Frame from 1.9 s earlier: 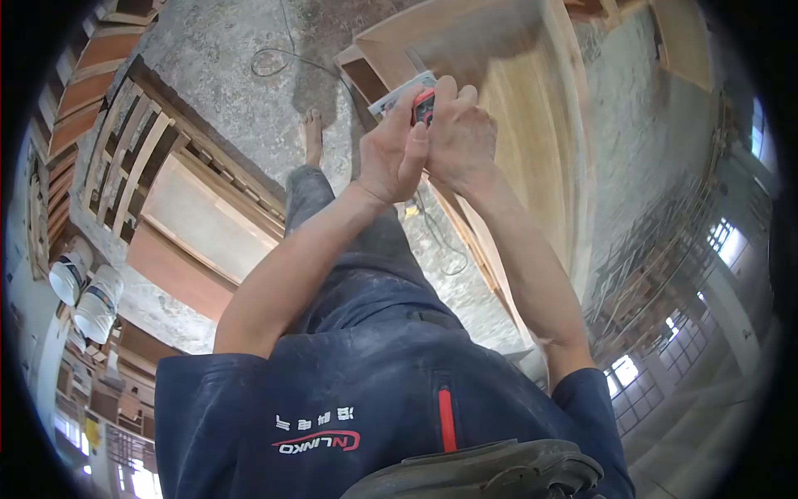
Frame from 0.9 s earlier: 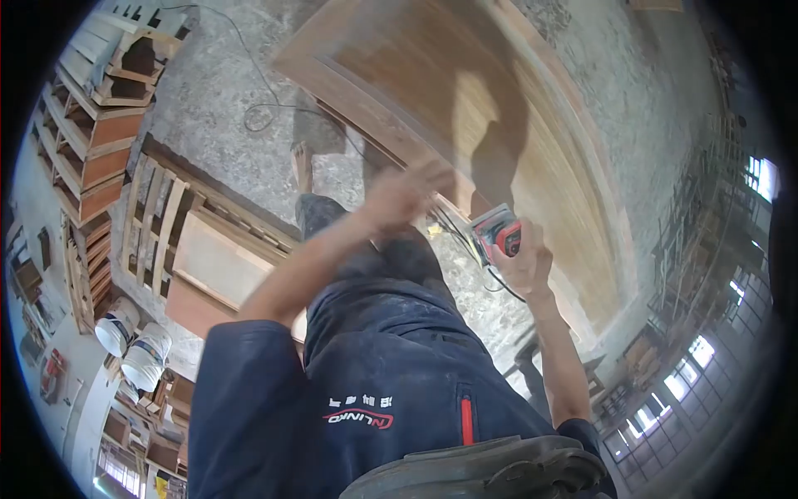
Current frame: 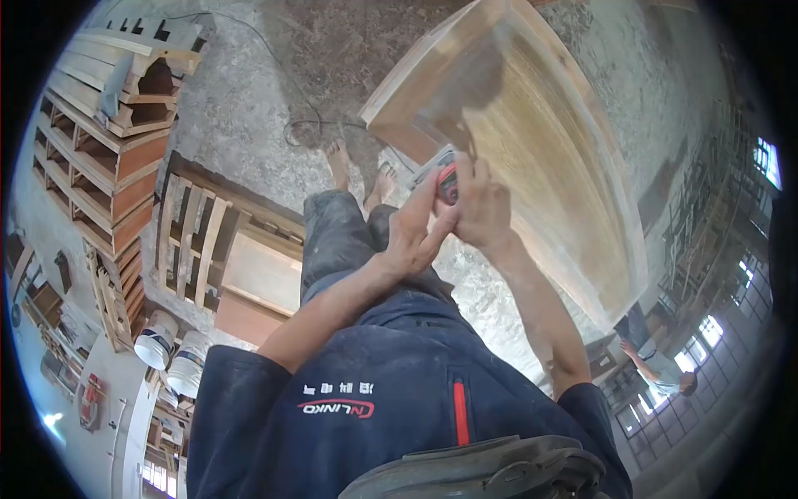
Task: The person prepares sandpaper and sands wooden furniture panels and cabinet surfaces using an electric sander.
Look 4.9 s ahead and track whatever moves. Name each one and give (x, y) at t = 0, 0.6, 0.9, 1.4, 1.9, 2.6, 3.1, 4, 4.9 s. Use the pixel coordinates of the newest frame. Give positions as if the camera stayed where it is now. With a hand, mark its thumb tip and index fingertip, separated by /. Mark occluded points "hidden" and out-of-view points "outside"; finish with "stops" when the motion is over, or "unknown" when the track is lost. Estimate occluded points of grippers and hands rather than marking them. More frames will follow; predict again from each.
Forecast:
red and grey corded electric sander: (441, 176) (468, 199) (499, 225) (456, 106) (478, 137) (487, 131) (533, 166) (494, 77) (606, 215)
left hand: (451, 212)/(439, 168) (474, 229)/(466, 191) (483, 199)/(489, 183) (383, 113)/(379, 112) (475, 174)/(477, 117) (497, 155)/(485, 112) (549, 182)/(533, 150) (529, 104)/(501, 62) (606, 233)/(619, 212)
right hand: (435, 196)/(454, 160) (468, 219)/(484, 197) (492, 230)/(521, 215) (455, 117)/(497, 96) (471, 152)/(484, 114) (477, 138)/(491, 111) (532, 172)/(544, 149) (496, 79)/(513, 59) (606, 221)/(620, 208)

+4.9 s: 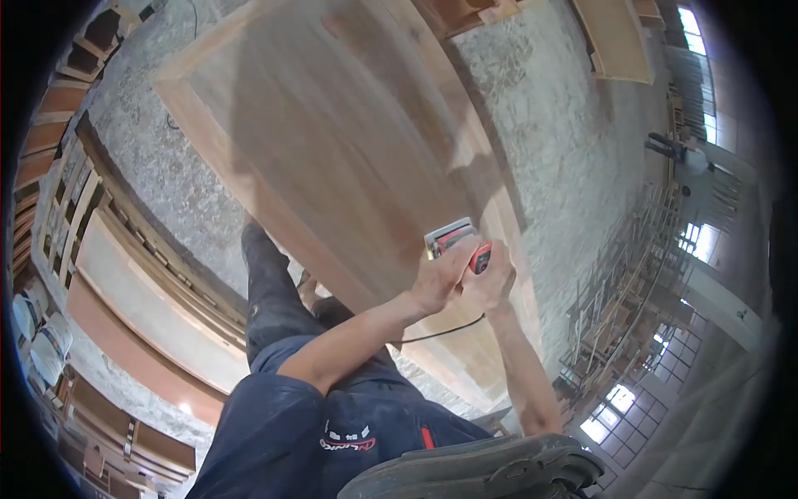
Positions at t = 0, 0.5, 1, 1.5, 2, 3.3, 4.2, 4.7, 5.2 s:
red and grey corded electric sander: (459, 247) (459, 238) (458, 230) (458, 220) hidden (462, 289) (452, 315) (391, 275) (265, 127)
left hand: (458, 274)/(477, 240) (359, 26)/outside (446, 151)/(435, 106) (462, 252)/(476, 209) outside (469, 316)/(486, 290) (470, 334)/(469, 317) (415, 297)/(400, 269) (314, 146)/(292, 111)
right hand: (461, 257)/(485, 240) outside (425, 126)/(446, 110) (463, 230)/(485, 219) outside (460, 300)/(482, 288) (457, 319)/(475, 299) (394, 279)/(417, 251) (262, 133)/(280, 108)

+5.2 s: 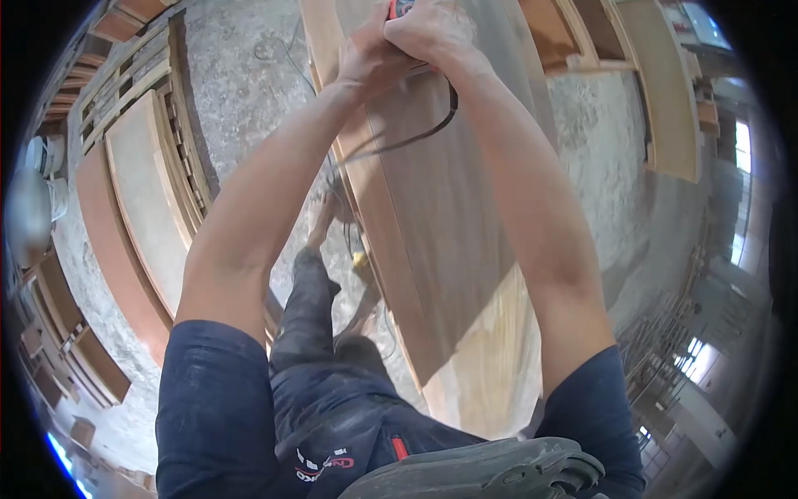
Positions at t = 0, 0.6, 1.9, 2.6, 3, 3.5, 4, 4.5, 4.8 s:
red and grey corded electric sander: (398, 10) (468, 384) (496, 391) hidden hidden (515, 391) (556, 257) (544, 347) (513, 405)
left hand: (437, 37)/(427, 9) (467, 401)/(478, 383) (493, 412)/(510, 397) (545, 247)/(557, 204) (547, 324)/(555, 293) (510, 407)/(530, 395) (562, 285)/(573, 251) (547, 364)/(553, 344) (509, 421)/(524, 410)
right hand: (393, 12)/(413, 9) (462, 389)/(483, 380) (492, 398)/(513, 390) (542, 206)/(558, 199) (541, 298)/(557, 292) (512, 396)/(527, 393) (559, 252)/(569, 249) (543, 349)/(555, 343) (510, 411)/(521, 408)

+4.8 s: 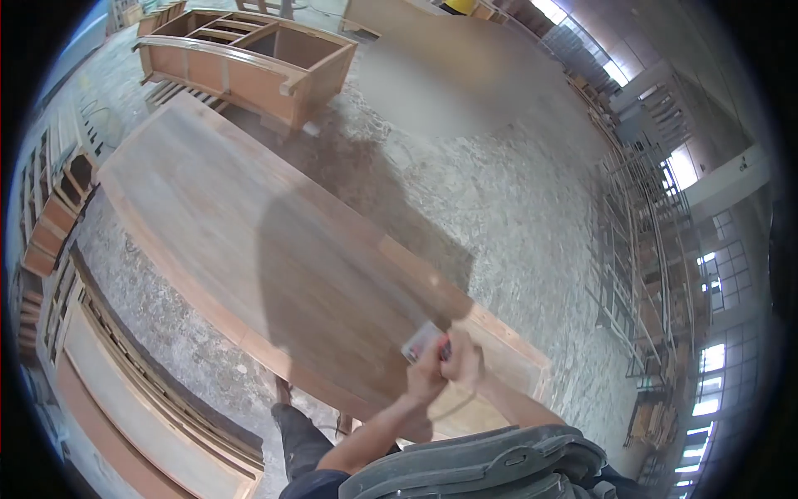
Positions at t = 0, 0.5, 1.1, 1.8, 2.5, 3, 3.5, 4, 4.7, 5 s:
red and grey corded electric sander: (429, 344) (327, 270) (349, 316) (373, 361) (268, 323) (441, 418) (429, 374) (415, 324) (402, 296) (363, 257)
left hand: (449, 365)/(443, 337) (354, 294)/(335, 255) (351, 280)/(322, 257) (398, 378)/(373, 351) (304, 331)/(264, 312) (461, 434)/(448, 412) (361, 310)/(333, 284) (435, 334)/(416, 315) (431, 308)/(410, 281) (391, 264)/(361, 244)
right hand: (435, 353)/(446, 340) (332, 269)/(347, 257) (316, 270)/(334, 252) (376, 364)/(389, 343) (265, 322)/(276, 306) (444, 423)/(457, 405) (330, 293)/(346, 272) (414, 326)/(425, 304) (405, 294)/(416, 275) (357, 251)/(372, 237)

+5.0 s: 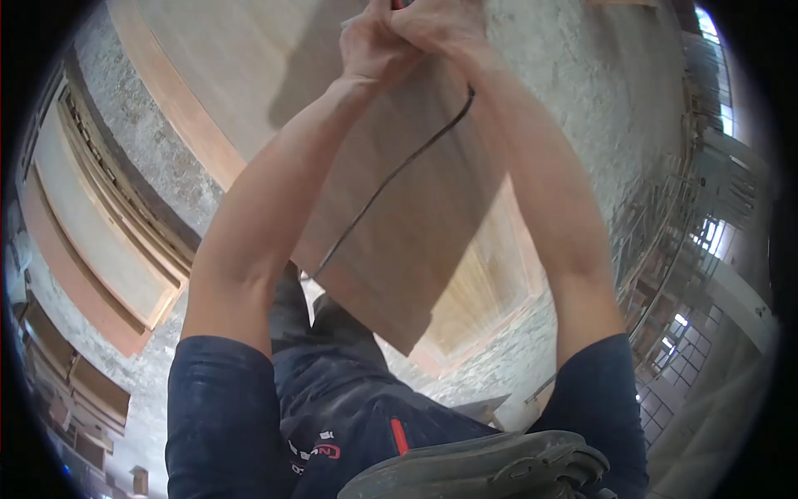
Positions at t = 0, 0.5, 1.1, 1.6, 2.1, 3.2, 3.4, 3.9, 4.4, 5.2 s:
red and grey corded electric sander: (397, 6) (502, 250) (447, 151) (407, 204) (429, 340) (457, 364) (438, 345) (468, 252) (503, 318) (520, 314)
left hand: (438, 36)/outside (520, 281)/(524, 247) (471, 196)/(469, 139) (444, 230)/(422, 193) (439, 356)/(436, 342) (469, 375)/(462, 365) (453, 355)/(441, 345) (483, 275)/(476, 247) (515, 333)/(516, 319) (532, 328)/(530, 317)
right hand: outside (505, 251)/(527, 241) (451, 149)/(477, 136) (410, 207)/(431, 187) (429, 349)/(451, 331) (455, 371)/(474, 359) (438, 352)/(458, 338) (469, 253)/(489, 235) (504, 320)/(524, 307) (516, 315)/(534, 301)

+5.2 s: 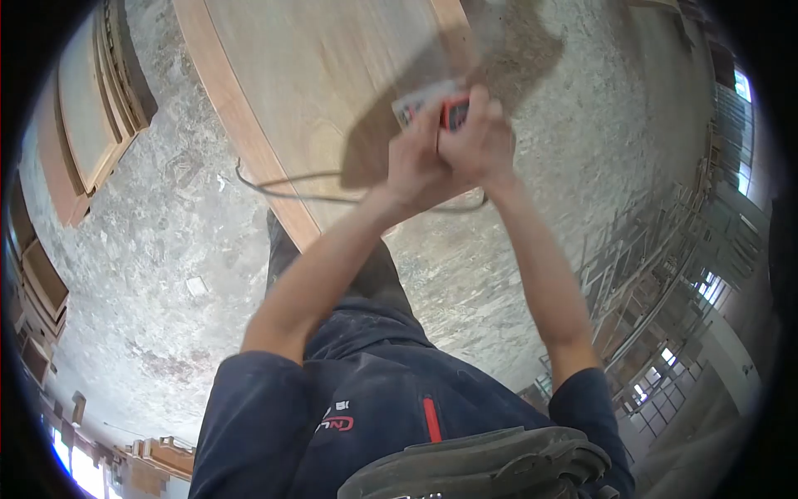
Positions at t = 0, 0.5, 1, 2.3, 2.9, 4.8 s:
red and grey corded electric sander: (439, 109) (419, 69) (457, 94) (333, 195) (305, 118) outside
left hand: (467, 151)/(451, 97) (404, 263)/(390, 253) (283, 338)/(270, 353) (423, 386)/(402, 372) (431, 352)/(438, 336) outside
right hand: (434, 117)/(469, 100) (417, 68)/(457, 48) (454, 100)/(494, 87) (328, 204)/(365, 174) (289, 120)/(322, 76) outside

